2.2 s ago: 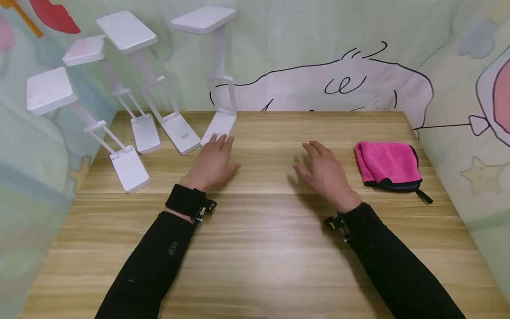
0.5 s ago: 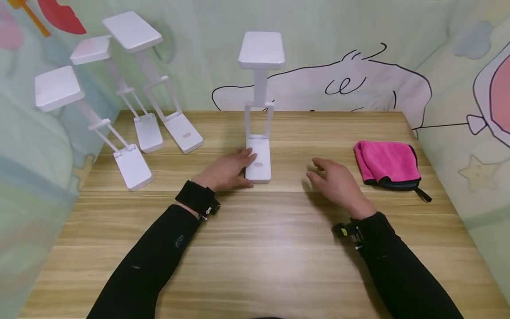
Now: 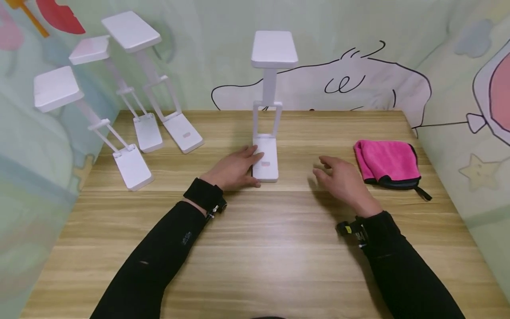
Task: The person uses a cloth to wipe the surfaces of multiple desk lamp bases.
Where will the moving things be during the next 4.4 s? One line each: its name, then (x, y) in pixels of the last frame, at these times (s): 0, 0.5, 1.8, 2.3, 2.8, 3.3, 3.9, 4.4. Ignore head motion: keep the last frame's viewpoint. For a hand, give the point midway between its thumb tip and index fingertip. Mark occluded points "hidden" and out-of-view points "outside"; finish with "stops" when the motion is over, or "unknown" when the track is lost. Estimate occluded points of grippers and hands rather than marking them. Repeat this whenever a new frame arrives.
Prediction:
pink cloth with black trim: (388, 164) (381, 161) (328, 164) (315, 166) (303, 166) (266, 151) (277, 157) (267, 146)
left hand: (267, 168) (264, 165) (259, 146) (261, 147) unknown
right hand: (324, 162) (386, 152) (325, 160) (320, 167) (303, 162) (271, 152) (277, 156) (271, 146)

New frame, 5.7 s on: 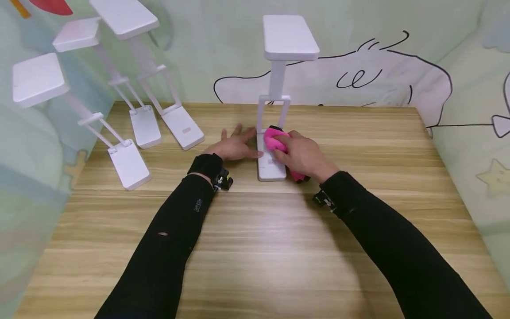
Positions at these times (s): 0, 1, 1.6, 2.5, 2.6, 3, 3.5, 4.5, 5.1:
pink cloth with black trim: (283, 150) (289, 171) (280, 169) (286, 173) (291, 175) (286, 159) (278, 148) (263, 185) (272, 174)
right hand: (278, 146) (283, 175) (280, 175) (281, 175) (284, 171) (282, 158) (276, 151) (268, 188) (277, 177)

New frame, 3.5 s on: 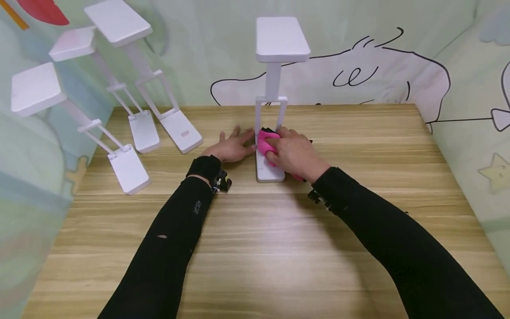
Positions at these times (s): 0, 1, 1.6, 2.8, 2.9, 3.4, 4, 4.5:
pink cloth with black trim: (275, 149) (261, 186) (270, 175) (295, 163) (291, 153) (298, 187) (297, 190) (294, 185)
right hand: (274, 151) (266, 189) (275, 177) (292, 156) (290, 148) (292, 171) (290, 176) (293, 182)

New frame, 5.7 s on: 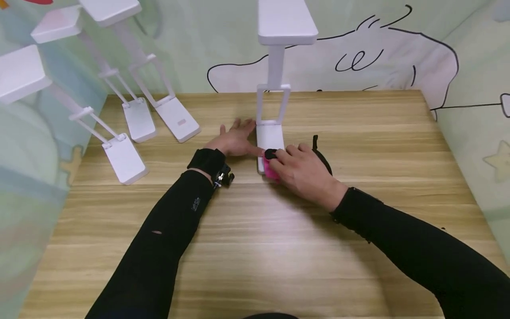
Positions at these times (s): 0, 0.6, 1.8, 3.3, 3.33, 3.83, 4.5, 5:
pink cloth with black trim: (280, 167) (289, 162) (261, 152) (260, 138) (260, 138) (259, 139) (261, 139) (236, 135)
right hand: (281, 168) (294, 165) (284, 141) (284, 148) (284, 148) (289, 135) (286, 140) (285, 139)

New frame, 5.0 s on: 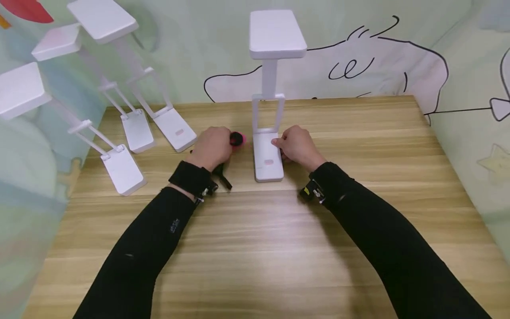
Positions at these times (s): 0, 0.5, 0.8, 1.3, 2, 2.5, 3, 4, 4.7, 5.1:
pink cloth with black trim: (232, 143) (255, 121) (248, 126) (242, 155) (246, 150) (247, 177) (249, 175) (236, 167) (241, 147) (240, 139)
left hand: (237, 144) (256, 122) (251, 130) (251, 146) (255, 148) (257, 174) (259, 171) (272, 175) (257, 144) (251, 139)

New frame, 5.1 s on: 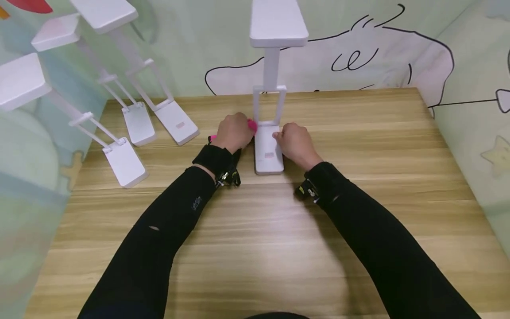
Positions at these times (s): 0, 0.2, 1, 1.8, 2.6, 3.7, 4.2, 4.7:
white folding desk lamp: (269, 89) (270, 89) (271, 89) (269, 90) (306, 79) (380, 57) (383, 56) (385, 55)
pink cloth with black trim: (241, 133) (243, 144) (221, 169) (218, 169) (217, 169) (218, 168) (217, 166) (241, 153)
left hand: (253, 133) (255, 143) (243, 173) (238, 168) (238, 167) (237, 166) (237, 161) (234, 126)
right hand: (283, 139) (282, 139) (285, 139) (271, 165) (298, 155) (353, 131) (358, 126) (301, 129)

